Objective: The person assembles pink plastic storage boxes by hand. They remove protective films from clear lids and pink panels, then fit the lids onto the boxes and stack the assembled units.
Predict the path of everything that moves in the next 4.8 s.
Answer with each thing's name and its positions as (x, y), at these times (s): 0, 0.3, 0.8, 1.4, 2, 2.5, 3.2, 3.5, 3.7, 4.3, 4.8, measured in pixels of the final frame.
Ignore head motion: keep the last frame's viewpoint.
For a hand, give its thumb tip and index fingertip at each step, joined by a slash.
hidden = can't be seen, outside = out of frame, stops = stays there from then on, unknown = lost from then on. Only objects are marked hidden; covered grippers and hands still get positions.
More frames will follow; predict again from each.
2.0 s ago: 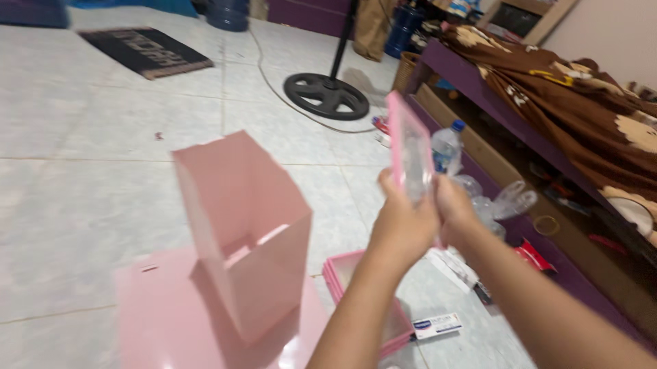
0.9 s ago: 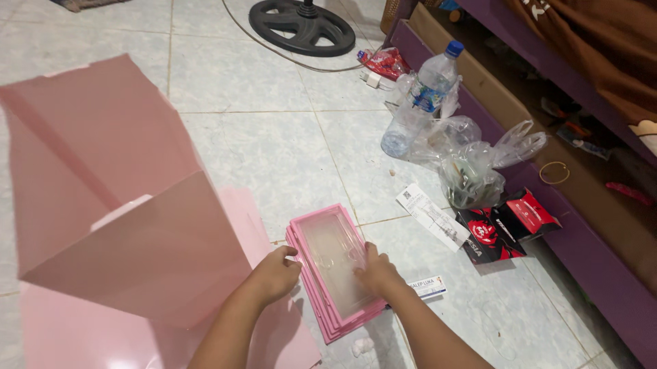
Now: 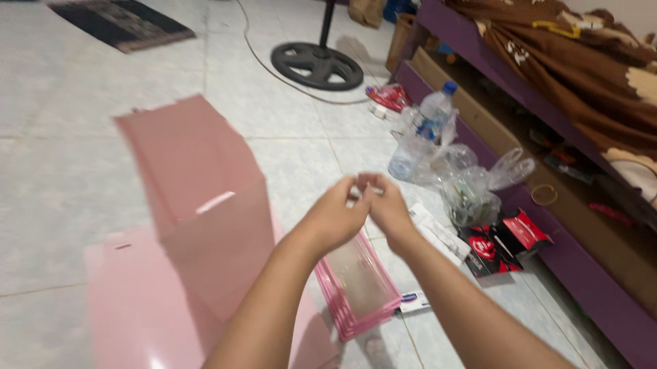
pink plastic box: (203, 200) (203, 200) (189, 221) (166, 226) (153, 225) outside hidden outside outside outside (87, 164)
left hand: (368, 196)/(363, 186) (237, 58)/(238, 35) (145, 195)/(104, 177) (108, 196)/(101, 165) (115, 160)/(139, 154) (17, 64)/(52, 53) outside outside outside outside (49, 88)/(59, 25)
right hand: (359, 187)/(356, 177) (261, 45)/(250, 45) (235, 192)/(247, 157) (198, 187)/(195, 131) (166, 169)/(162, 165) (72, 50)/(81, 40) outside outside outside/(168, 7) (159, 68)/(179, 74) (84, 78)/(107, 65)

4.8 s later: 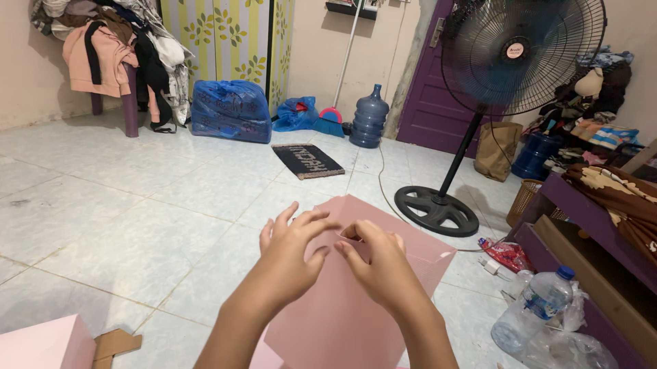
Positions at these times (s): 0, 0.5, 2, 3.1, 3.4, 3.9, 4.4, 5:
pink plastic box: (344, 297) (314, 299) (321, 292) (308, 285) (295, 292) (352, 300) (332, 304) (339, 302)
left hand: (328, 251)/(339, 224) (327, 251)/(330, 245) (318, 221)/(318, 220) (297, 214)/(297, 202) (288, 214)/(289, 201) (319, 218)/(323, 208) (338, 227)/(342, 222) (337, 223)/(340, 205)
right hand: (339, 247)/(346, 238) (343, 252)/(342, 243) (352, 228)/(350, 222) (418, 215)/(398, 203) (402, 234)/(391, 240) (370, 228)/(368, 223) (358, 228)/(355, 224) (370, 218)/(365, 212)

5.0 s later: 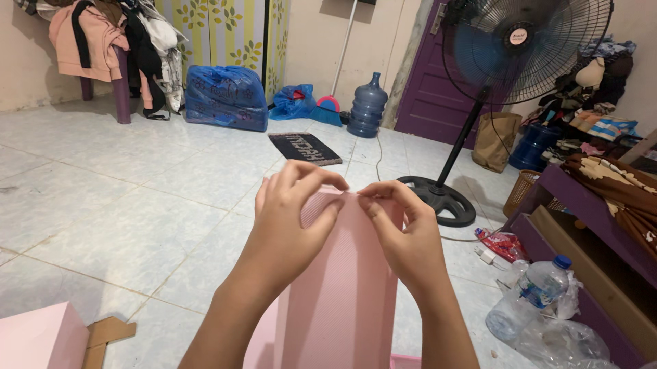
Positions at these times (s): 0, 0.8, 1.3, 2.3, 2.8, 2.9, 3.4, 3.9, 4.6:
pink plastic box: (339, 287) (362, 207) (305, 202) (337, 233) (337, 230) (330, 234) (329, 235) (328, 238) (360, 232)
left hand: (337, 207)/(340, 188) (236, 215)/(248, 236) (226, 195)/(256, 193) (313, 208)/(302, 193) (309, 207)/(293, 178) (324, 213)/(290, 173) (338, 237)/(308, 187) (322, 234)/(300, 181) (346, 286)/(334, 200)
right hand: (370, 203)/(366, 197) (479, 215)/(476, 208) (408, 246)/(417, 241) (358, 215)/(363, 200) (357, 214)/(363, 195) (348, 215)/(356, 197) (347, 216)/(352, 200) (347, 217)/(358, 199) (388, 215)/(387, 203)

